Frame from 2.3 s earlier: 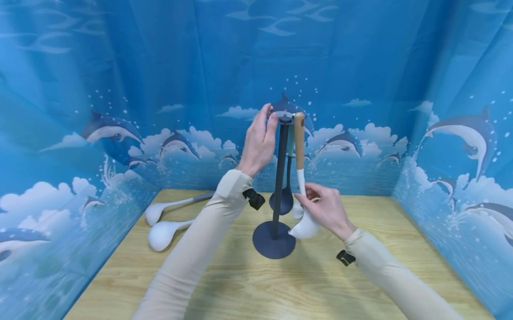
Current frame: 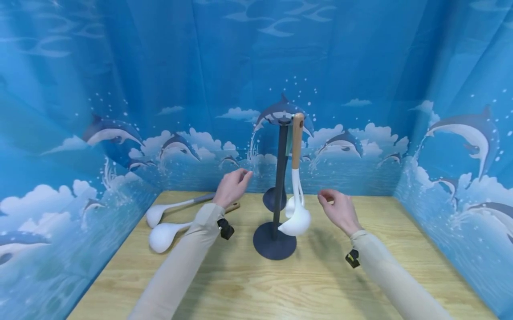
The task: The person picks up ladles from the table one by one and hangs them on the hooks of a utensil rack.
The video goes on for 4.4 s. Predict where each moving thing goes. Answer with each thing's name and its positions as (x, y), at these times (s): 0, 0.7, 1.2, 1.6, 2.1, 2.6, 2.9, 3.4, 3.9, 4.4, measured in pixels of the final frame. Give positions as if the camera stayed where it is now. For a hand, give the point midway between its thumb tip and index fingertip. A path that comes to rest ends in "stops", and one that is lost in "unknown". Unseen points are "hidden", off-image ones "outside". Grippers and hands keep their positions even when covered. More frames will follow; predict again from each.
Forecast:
white ladle with wooden handle: (188, 225) (188, 225) (188, 225) (188, 225) (191, 222) (194, 222) (196, 219) (208, 204) (215, 199) (216, 187)
left hand: (251, 172) (224, 202) (207, 211) (204, 215) (206, 219) (214, 219) (217, 215) (221, 201) (221, 197) (220, 181)
right hand: (318, 194) (325, 205) (327, 203) (326, 204) (323, 207) (322, 206) (321, 207) (320, 208) (320, 211) (320, 214)

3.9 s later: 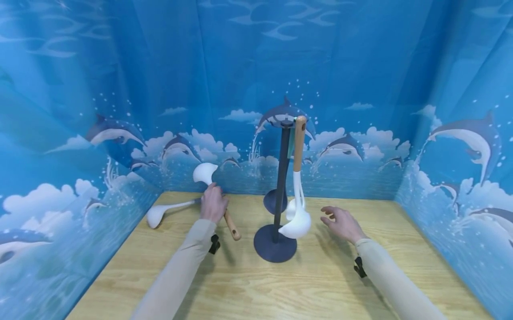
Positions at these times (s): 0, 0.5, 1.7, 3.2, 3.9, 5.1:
white ladle with wooden handle: (217, 200) (219, 188) (234, 191) (230, 179) (233, 164) (245, 151)
left hand: (222, 198) (221, 182) (241, 181) (232, 179) (235, 166) (247, 144)
right hand: (321, 214) (321, 217) (314, 205) (308, 200) (308, 141) (293, 120)

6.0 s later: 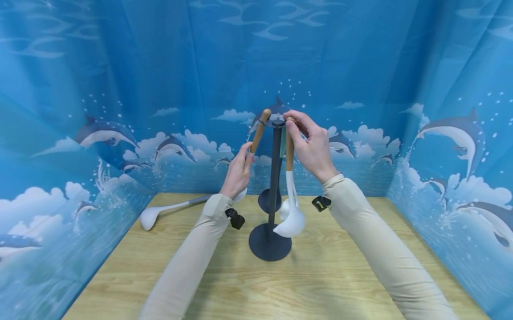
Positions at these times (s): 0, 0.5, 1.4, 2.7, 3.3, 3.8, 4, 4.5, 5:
left hand: (253, 147) (256, 150) (260, 155) (245, 174) (225, 187) (198, 200) (192, 201) (175, 211) (174, 213)
right hand: (285, 119) (285, 119) (285, 118) (302, 141) (308, 166) (310, 179) (309, 181) (309, 185) (307, 189)

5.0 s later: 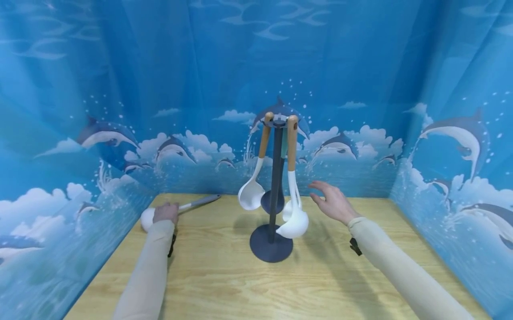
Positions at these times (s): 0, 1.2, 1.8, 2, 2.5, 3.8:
white ladle with grey handle: (181, 208) (187, 194) (191, 183) (195, 180) (210, 174) (231, 157)
left hand: (175, 214) (186, 198) (193, 180) (200, 177) (216, 172) (235, 156)
right hand: (308, 190) (304, 183) (306, 172) (303, 166) (297, 145) (290, 121)

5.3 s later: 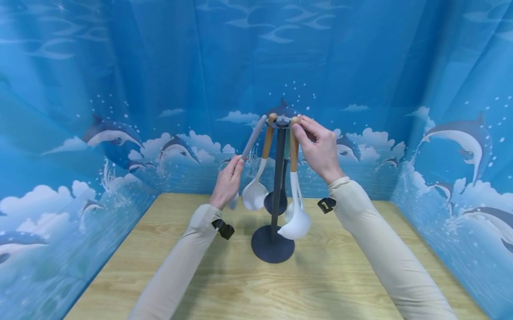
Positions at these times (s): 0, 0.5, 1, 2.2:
left hand: (245, 159) (249, 161) (251, 163) (244, 169)
right hand: (294, 123) (293, 122) (293, 122) (305, 137)

